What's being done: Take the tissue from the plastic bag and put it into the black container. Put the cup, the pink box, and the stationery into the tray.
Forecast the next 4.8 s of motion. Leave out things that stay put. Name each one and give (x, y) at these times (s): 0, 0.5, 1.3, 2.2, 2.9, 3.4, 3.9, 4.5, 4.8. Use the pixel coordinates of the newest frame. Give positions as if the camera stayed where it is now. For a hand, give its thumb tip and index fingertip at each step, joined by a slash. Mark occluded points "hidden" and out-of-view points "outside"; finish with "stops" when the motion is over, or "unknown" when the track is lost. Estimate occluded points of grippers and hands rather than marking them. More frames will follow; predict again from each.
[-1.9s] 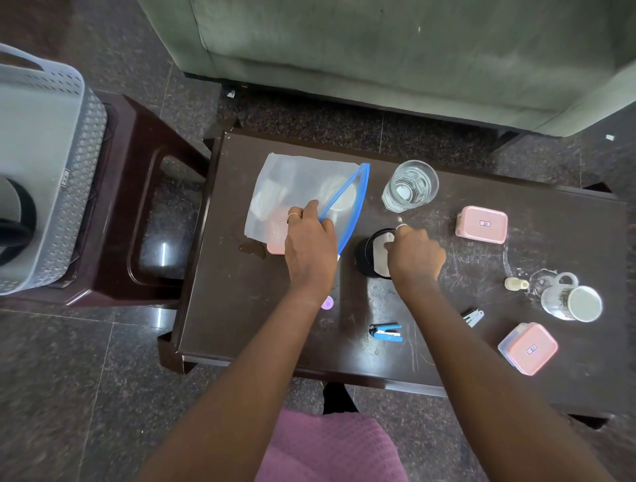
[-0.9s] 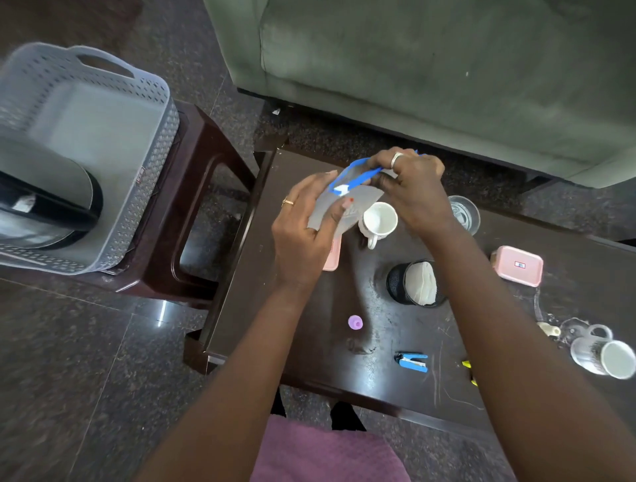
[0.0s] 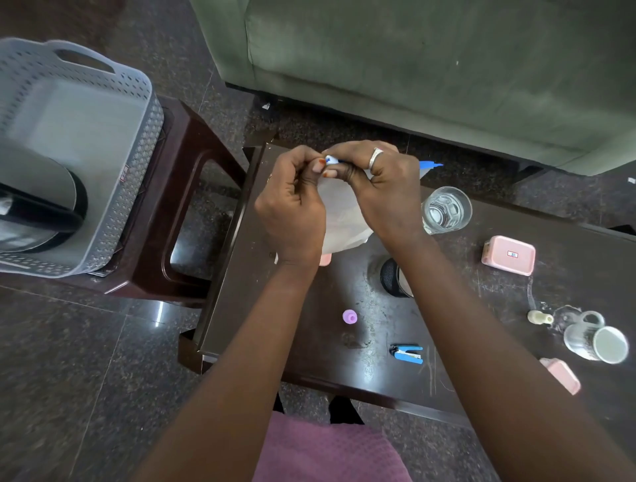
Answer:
clear zip bag with blue seal: (343, 209) (338, 203) (312, 217) (296, 190) (290, 173) (292, 182) (290, 189) stops
black mesh container: (396, 278) (396, 278) (396, 278) (396, 278) (396, 278) (396, 278) (396, 278) (396, 278) (433, 269)
left hand: (309, 159)/(312, 156) (282, 179)/(291, 164) (227, 138)/(237, 145) (249, 169)/(241, 139) (222, 136)/(225, 142) (274, 173)/(249, 153) (287, 210)/(286, 185) (362, 227)/(385, 190) (430, 224)/(435, 191)
right hand: (330, 161)/(325, 154) (361, 167)/(359, 160) (356, 210)/(372, 190) (346, 180)/(348, 165) (339, 145)/(347, 138) (333, 181)/(330, 158) (328, 215)/(318, 191) (376, 279)/(415, 244) (405, 287)/(435, 245)

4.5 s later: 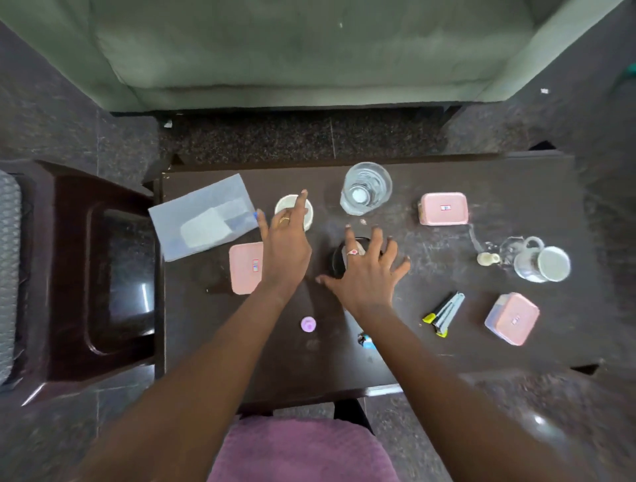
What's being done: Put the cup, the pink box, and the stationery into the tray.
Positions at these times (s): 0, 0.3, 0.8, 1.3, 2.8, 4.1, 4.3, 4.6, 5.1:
folded white tissue: (352, 253) (352, 253) (403, 199) (403, 187) (409, 186) (420, 191) stops
black mesh container: (353, 257) (375, 253) (421, 198) (417, 184) (411, 187) (416, 196) stops
white patterned cup: (294, 212) (294, 212) (294, 212) (294, 212) (294, 212) (308, 213) (307, 209) (298, 201) (4, 177)
white patterned cup: (543, 263) (543, 263) (543, 263) (543, 263) (543, 263) (500, 276) (442, 276) (375, 263) (140, 202)
left hand: (288, 234)/(297, 188) (354, 209)/(348, 173) (385, 213)/(367, 156) (387, 213)/(368, 162) (385, 209)/(364, 154) (325, 221)/(276, 195) (323, 217)/(275, 189) (313, 210)/(282, 186) (65, 180)/outside
right hand: (321, 280)/(348, 232) (351, 279)/(368, 226) (394, 225)/(417, 173) (397, 213)/(414, 160) (392, 211)/(424, 151) (482, 281)/(504, 258) (425, 286)/(443, 257) (366, 279)/(376, 242) (150, 226)/(137, 169)

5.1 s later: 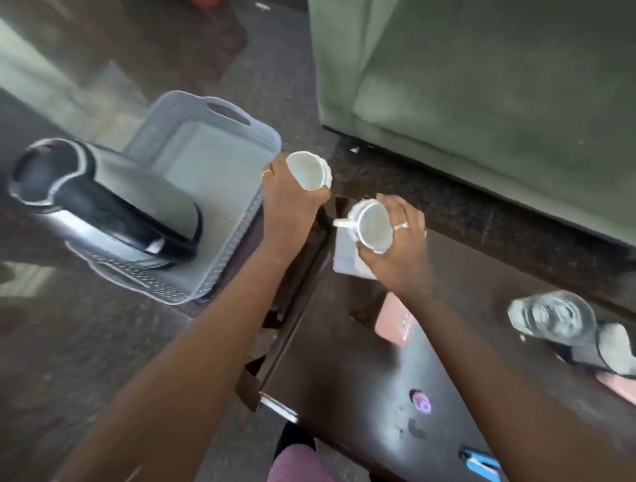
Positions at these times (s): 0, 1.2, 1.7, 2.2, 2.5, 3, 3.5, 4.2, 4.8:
white patterned cup: (308, 172) (156, 140) (156, 148) stops
white patterned cup: (370, 226) (187, 124) (181, 125) (186, 126) stops
pink lidded box: (396, 319) (396, 319) (396, 319) (396, 319) (396, 319) (393, 303) (440, 320) (465, 349) (379, 269)
pink lidded box: (620, 386) (620, 386) (620, 386) (620, 386) (620, 386) (620, 386) (620, 386) (619, 391) (421, 306)
left hand: (327, 184)/(290, 158) (163, 162)/(148, 129) (163, 168)/(155, 129) (212, 101)/(217, 92) (313, 190)/(316, 180) (413, 318)/(374, 273) (444, 339)/(424, 291) (464, 363)/(450, 313) (378, 289)/(362, 247)
right hand: (360, 245)/(378, 199) (182, 132)/(198, 110) (188, 133)/(194, 100) (236, 137)/(243, 120) (345, 216)/(352, 205) (496, 371)/(500, 364) outside (605, 416)/outside (409, 332)/(447, 301)

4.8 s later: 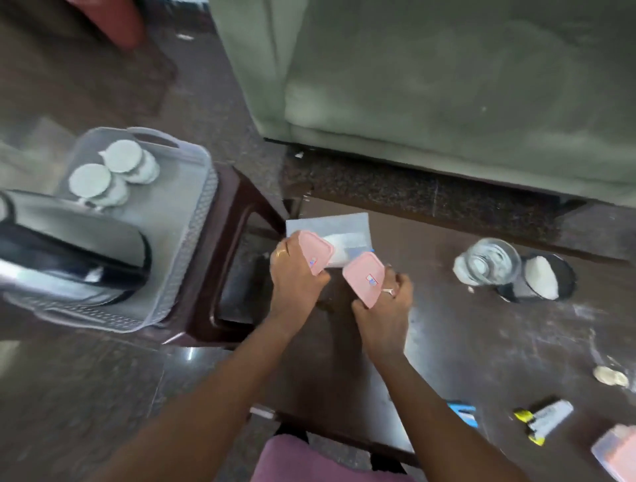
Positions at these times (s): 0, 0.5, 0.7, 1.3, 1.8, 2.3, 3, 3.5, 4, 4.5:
pink lidded box: (314, 251) (133, 184) (133, 190) (120, 196) (122, 198) (129, 201) stops
pink lidded box: (366, 278) (151, 152) (155, 160) (152, 169) (163, 168) stops
pink lidded box: (618, 452) (618, 452) (618, 452) (618, 452) (618, 452) (618, 452) (596, 426) (595, 408) (454, 316) (258, 217)
left hand: (321, 271)/(299, 237) (158, 197)/(126, 182) (150, 198)/(122, 192) (129, 199)/(113, 193) (140, 200)/(118, 198) (254, 231)/(248, 198) (530, 374)/(548, 349) (563, 380)/(565, 362) (455, 301)/(453, 296) (221, 222)/(224, 224)
right hand: (359, 304)/(386, 267) (159, 181)/(166, 133) (159, 180)/(171, 142) (165, 165)/(166, 159) (204, 214)/(212, 201) (346, 276)/(354, 269) (577, 396)/(606, 397) (599, 417)/outside (460, 335)/(476, 306) (272, 228)/(282, 191)

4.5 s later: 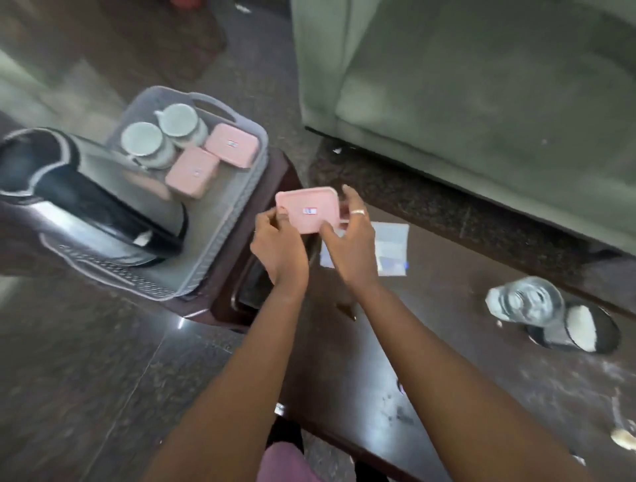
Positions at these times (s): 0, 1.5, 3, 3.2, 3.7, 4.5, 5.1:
pink lidded box: (308, 210) (208, 180) stops
small blue stapler: (461, 430) (461, 430) (431, 328) (348, 246) (181, 197) (175, 222) (170, 240)
grey and yellow utility knives: (538, 448) (538, 448) (456, 332) (390, 269) (213, 177) (192, 226) (173, 249)
left hand: (274, 208)/(274, 211) (323, 255)/(327, 233) (438, 334)/(430, 311) (358, 246)/(341, 223) (188, 200)/(182, 198) (159, 239)/(164, 231) (227, 232)/(231, 208)
right hand: (323, 224)/(340, 189) (361, 253)/(367, 241) (448, 339)/(484, 315) (380, 272)/(414, 243) (206, 189)/(233, 154) (188, 203)/(198, 198) (261, 219)/(255, 217)

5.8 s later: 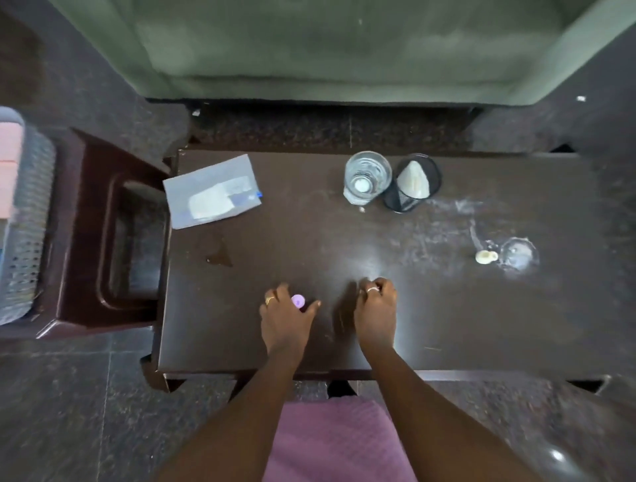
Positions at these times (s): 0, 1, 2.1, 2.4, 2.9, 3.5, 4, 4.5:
clear zip bag with blue seal: (212, 192) (212, 192) (212, 192) (212, 192) (212, 192) (216, 191) (184, 172) outside
small purple bottle: (297, 301) (348, 275) outside (12, 236) outside outside outside hidden
small cream bottle: (486, 256) (428, 267) outside outside (2, 227) stops
left hand: (316, 302)/(286, 288) (355, 276)/(347, 277) outside outside (64, 218)/(68, 196) (182, 207)/(175, 203) (144, 191)/(150, 191) outside
right hand: (367, 294)/(365, 292) (435, 275)/(431, 264) outside outside (121, 199)/(123, 194) (249, 199)/(268, 191) (228, 176)/(229, 172) (7, 132)/(21, 110)

